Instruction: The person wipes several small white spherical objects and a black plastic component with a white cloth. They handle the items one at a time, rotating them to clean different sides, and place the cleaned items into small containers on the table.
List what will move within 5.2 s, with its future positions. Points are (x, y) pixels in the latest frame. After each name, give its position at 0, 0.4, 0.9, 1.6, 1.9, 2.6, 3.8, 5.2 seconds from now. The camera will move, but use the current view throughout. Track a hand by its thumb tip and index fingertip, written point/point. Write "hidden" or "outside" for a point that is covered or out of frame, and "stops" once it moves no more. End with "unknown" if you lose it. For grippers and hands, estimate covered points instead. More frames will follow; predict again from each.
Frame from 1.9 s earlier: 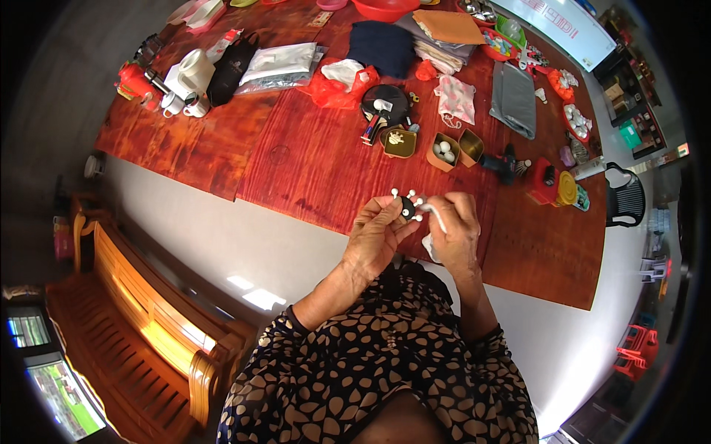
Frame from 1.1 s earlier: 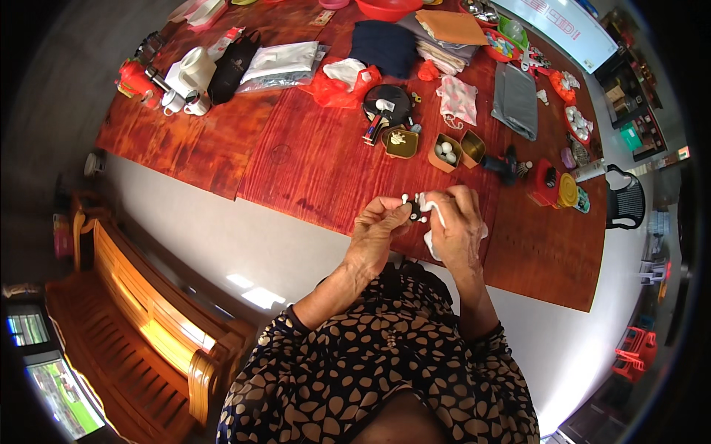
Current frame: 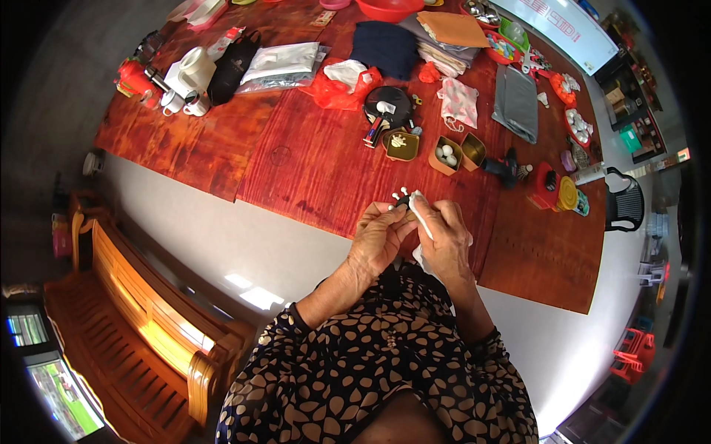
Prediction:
black crab-shaped plastic piece with white tips: (403, 201) (408, 199) (399, 200) (402, 207) (408, 210) (417, 211) (417, 217) (420, 216)
white cloth: (423, 223) (416, 227) (428, 226) (426, 242) (425, 239) (433, 246) stops
left hand: (398, 206)/(394, 205) (400, 203)/(397, 207) (394, 202)/(396, 198) (396, 208)/(400, 204) (403, 212)/(405, 208) (409, 211)/(412, 205) (418, 224)/(412, 205) (424, 224)/(425, 216)
right hand: (422, 217)/(418, 198) (415, 217)/(410, 205) (422, 217)/(421, 205) (420, 233)/(418, 219) (419, 230)/(418, 215) (433, 220)/(432, 217) (438, 216)/(430, 214) (442, 212)/(442, 202)

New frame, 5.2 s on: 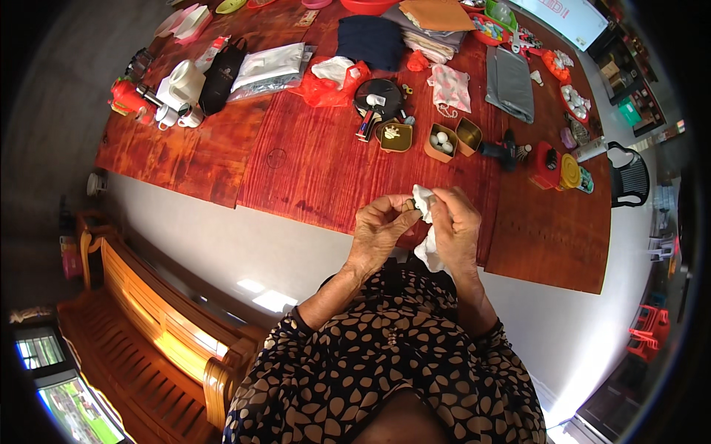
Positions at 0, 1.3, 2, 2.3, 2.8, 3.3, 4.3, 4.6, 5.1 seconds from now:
black crab-shaped plastic piece with white tips: (411, 205) hidden (401, 200) (395, 200) (403, 189) (424, 189) (443, 139) stops
white cloth: (428, 231) (418, 225) (420, 235) (412, 214) (408, 219) (433, 214) (497, 220) (491, 213) (482, 212)
left hand: (416, 214)/(416, 206) (401, 204)/(395, 189) (387, 195)/(399, 193) (385, 198)/(396, 197) (387, 195)/(398, 193) (411, 198)/(417, 196) (439, 149)/(437, 145) (438, 159)/(439, 151) (386, 150)/(379, 143)
right hand: (433, 200)/(433, 189) (418, 202)/(420, 187) (421, 197)/(417, 186) (406, 202)/(404, 192) (404, 206)/(404, 196) (431, 210)/(432, 203) (496, 212)/(496, 209) (495, 211)/(494, 207) (487, 212)/(485, 207)

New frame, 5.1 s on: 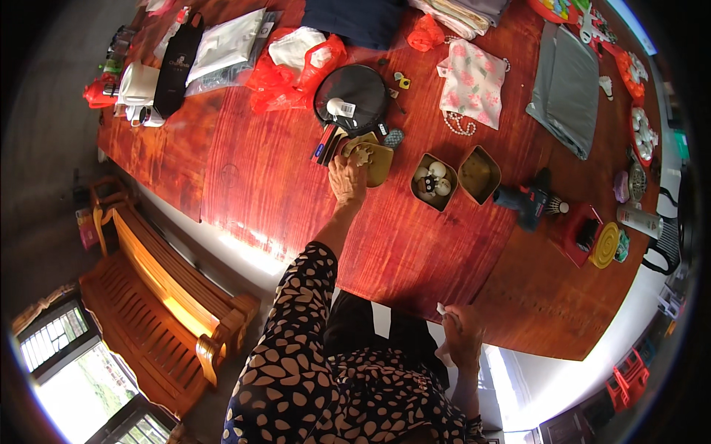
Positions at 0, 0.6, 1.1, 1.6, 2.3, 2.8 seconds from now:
white cloth: (443, 315) (433, 313) (340, 318) (280, 396) (226, 395) (252, 408)
cream crab-shaped plastic piece: (360, 157) (357, 168) (320, 278) (244, 358) (218, 378) (227, 378)
left hand: (363, 167)/(354, 157) (357, 172)/(359, 174) (321, 281)/(324, 266) (247, 352)/(257, 336) (232, 379)/(238, 367) (232, 371)/(236, 359)
right hand: (450, 316)/(450, 311) (440, 314)/(440, 308) (336, 285)/(329, 272) (268, 371)/(252, 374) (228, 385)/(204, 388) (246, 389)/(221, 394)

